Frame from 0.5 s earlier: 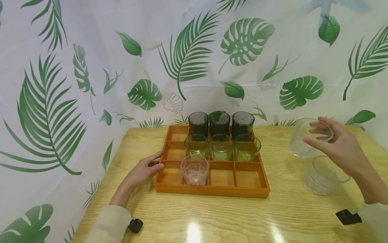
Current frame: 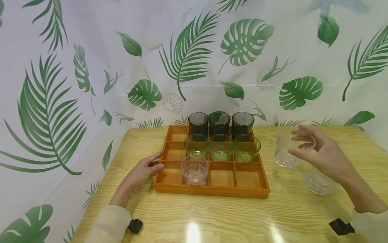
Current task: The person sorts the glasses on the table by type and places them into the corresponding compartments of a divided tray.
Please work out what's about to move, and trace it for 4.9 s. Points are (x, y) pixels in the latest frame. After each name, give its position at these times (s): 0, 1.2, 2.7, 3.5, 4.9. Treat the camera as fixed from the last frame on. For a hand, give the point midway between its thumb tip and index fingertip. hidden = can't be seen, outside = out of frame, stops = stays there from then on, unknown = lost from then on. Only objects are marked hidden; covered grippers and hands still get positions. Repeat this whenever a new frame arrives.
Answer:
clear drinking glass: (293, 146) (242, 162) (223, 171) stops
right hand: (291, 136) (242, 150) (226, 164) (248, 153) (326, 145)

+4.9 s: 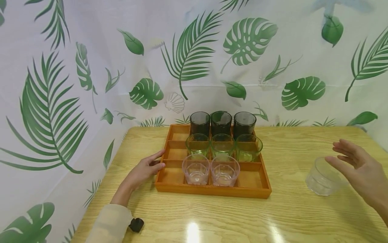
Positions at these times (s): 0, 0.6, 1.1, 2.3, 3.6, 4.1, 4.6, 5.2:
clear drinking glass: (326, 176) (326, 176) (326, 176) (331, 169) (304, 168) (291, 165) (276, 162) (258, 164)
right hand: (328, 146) (331, 154) (323, 160) (326, 155) (299, 154) (286, 152) (272, 150) (255, 152)

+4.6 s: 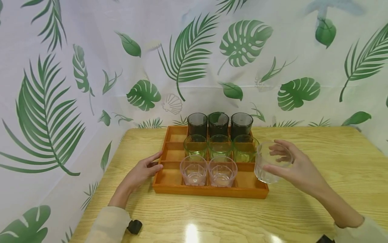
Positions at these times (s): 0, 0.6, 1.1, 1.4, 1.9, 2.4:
clear drinking glass: (272, 162) (255, 164) (254, 168) (253, 171) stops
right hand: (269, 150) (252, 153) (251, 158) (250, 163) (250, 165) (264, 150)

